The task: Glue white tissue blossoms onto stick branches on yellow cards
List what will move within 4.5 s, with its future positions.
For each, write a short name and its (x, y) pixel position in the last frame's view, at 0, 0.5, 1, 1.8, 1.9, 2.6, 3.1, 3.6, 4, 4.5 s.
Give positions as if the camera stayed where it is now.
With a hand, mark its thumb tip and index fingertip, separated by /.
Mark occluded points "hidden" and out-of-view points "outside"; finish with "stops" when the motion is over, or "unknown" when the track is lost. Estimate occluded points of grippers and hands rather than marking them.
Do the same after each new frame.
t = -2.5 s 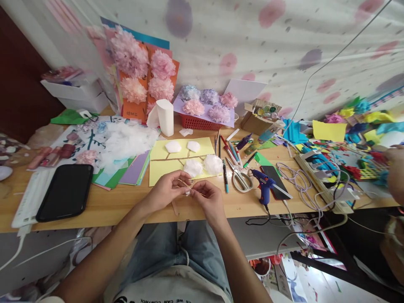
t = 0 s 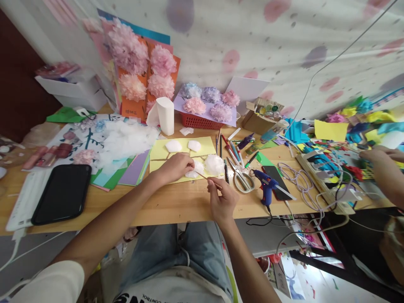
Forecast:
thin wooden stick: (205, 178) (204, 177) (205, 178) (205, 179) (204, 178) (202, 179) (174, 189) (173, 189) (178, 213) (178, 213)
small white tissue piece: hidden hidden hidden hidden hidden hidden hidden (122, 164) (172, 173) (195, 188)
left hand: (192, 167)/(194, 172) (192, 168)/(195, 171) (192, 167)/(195, 172) (191, 162)/(191, 167) (188, 157)/(187, 163) (168, 151)/(168, 152) (120, 159)/(113, 154) (120, 165)/(121, 165) (167, 173)/(166, 173) (197, 191)/(193, 185)
right hand: (211, 182)/(207, 181) (208, 181)/(203, 181) (212, 182)/(207, 182) (208, 180)/(204, 182) (209, 180)/(205, 182) (211, 192)/(206, 189) (181, 209)/(172, 201) (175, 214)/(173, 200) (191, 198)/(190, 186) (197, 188)/(197, 191)

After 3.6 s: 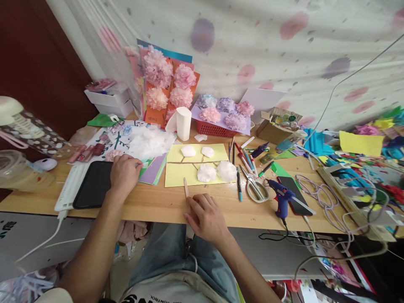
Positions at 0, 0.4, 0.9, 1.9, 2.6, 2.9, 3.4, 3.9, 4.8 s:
thin wooden stick: (186, 190) (191, 213) stops
small white tissue piece: (143, 164) (187, 174) (208, 191) (203, 195) (206, 196) (206, 201) (211, 198) (212, 201) (206, 201)
left hand: (141, 164)/(141, 165) (183, 174)/(182, 174) (209, 193)/(205, 189) (208, 192)/(204, 187) (207, 197)/(204, 180) (206, 199)/(206, 177) (210, 198)/(209, 187) (214, 200)/(210, 198) (207, 199)/(209, 199)
right hand: (187, 215)/(186, 201) (203, 200)/(203, 189) (210, 191)/(209, 194) (211, 204)/(203, 197) (213, 206)/(206, 197) (207, 201)/(206, 198) (212, 196)/(213, 197) (213, 199)/(212, 198) (209, 200)/(209, 200)

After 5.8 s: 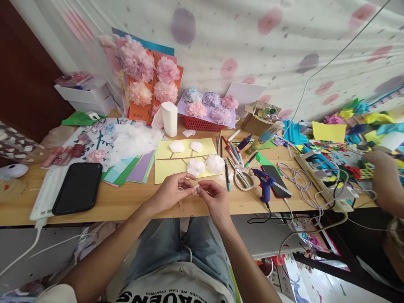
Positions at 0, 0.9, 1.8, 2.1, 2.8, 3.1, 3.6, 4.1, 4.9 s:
thin wooden stick: (181, 206) (181, 206) (176, 197) (209, 186) (205, 173) stops
small white tissue piece: (197, 189) (195, 182) (193, 168) (195, 165) (196, 167) (195, 166) (196, 167) (196, 167) hidden
left hand: (197, 190)/(196, 181) (197, 183)/(193, 184) (194, 168)/(192, 171) (195, 166)/(195, 169) (195, 165)/(195, 168) (194, 164)/(194, 166) (195, 166)/(195, 168) (195, 165)/(195, 167) (183, 163)/(188, 161)
right hand: (197, 188)/(199, 185) (197, 182)/(199, 182) (186, 214)/(177, 210) (219, 186)/(213, 186) (214, 180)/(209, 177) (216, 181)/(212, 178) (214, 181)/(209, 177) (211, 180)/(207, 177) (215, 177)/(210, 173)

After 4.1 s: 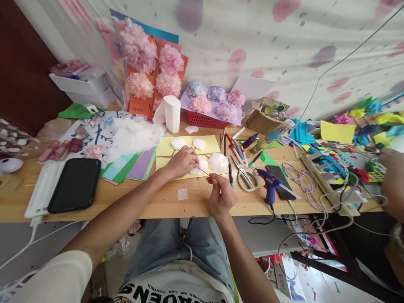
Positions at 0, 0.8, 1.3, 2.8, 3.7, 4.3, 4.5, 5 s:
thin wooden stick: (208, 174) (208, 171) (205, 172) (204, 193) (187, 194) (198, 201) stops
small white tissue piece: (182, 194) (182, 194) (182, 194) (182, 195) (187, 170) (199, 188) (199, 188) (195, 189)
left hand: (197, 164)/(198, 166) (185, 162)/(190, 159) (186, 162)/(191, 159) (181, 185)/(181, 187) (190, 169)/(186, 170) (201, 187)/(200, 186) (201, 186)/(198, 186) (199, 183)/(195, 185)
right hand: (215, 181)/(210, 177) (219, 177)/(214, 174) (217, 178)/(212, 174) (219, 202)/(215, 198) (205, 205)/(197, 199) (201, 187)/(201, 187) (201, 188)/(201, 187) (203, 194)/(194, 190)

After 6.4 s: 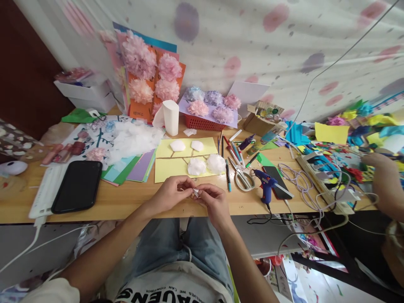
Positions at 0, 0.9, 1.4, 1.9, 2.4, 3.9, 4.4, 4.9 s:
thin wooden stick: (196, 199) (196, 199) (196, 199) (189, 193) (184, 199) (200, 168) (201, 168) (197, 169)
small white tissue piece: (196, 193) (194, 180) (192, 181) (191, 177) (193, 163) stops
left hand: (196, 191)/(196, 192) (197, 182)/(194, 183) (194, 182)/(192, 184) (191, 179)/(191, 181) (192, 165)/(193, 167) stops
right hand: (198, 190)/(198, 190) (196, 181)/(196, 182) (195, 181)/(193, 184) (196, 189)/(197, 187) (203, 206)/(200, 208) (213, 173)/(208, 174) (215, 175)/(209, 174) (210, 179)/(205, 176)

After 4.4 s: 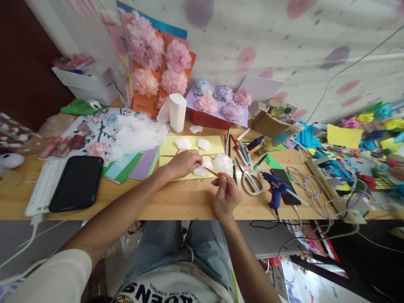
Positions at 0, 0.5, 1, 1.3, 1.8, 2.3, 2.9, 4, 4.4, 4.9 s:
thin wooden stick: (213, 172) (209, 173) (209, 173) (209, 172) (209, 173) (210, 173) (191, 183) (174, 186) stops
small white tissue piece: hidden hidden hidden hidden hidden hidden hidden hidden (129, 129) (121, 124)
left hand: (199, 164)/(200, 168) (198, 163)/(199, 167) (197, 163)/(198, 167) (197, 162)/(198, 166) (192, 151)/(195, 155) (186, 153)/(191, 153) (172, 140)/(174, 140) (135, 141)/(136, 141) (135, 127)/(136, 129) (128, 119)/(131, 120)
right hand: (224, 178)/(217, 176) (218, 182)/(212, 179) (216, 180)/(211, 177) (216, 179)/(211, 176) (216, 179)/(210, 177) (219, 179)/(212, 177) (198, 202)/(189, 196) (185, 202)/(182, 195) stops

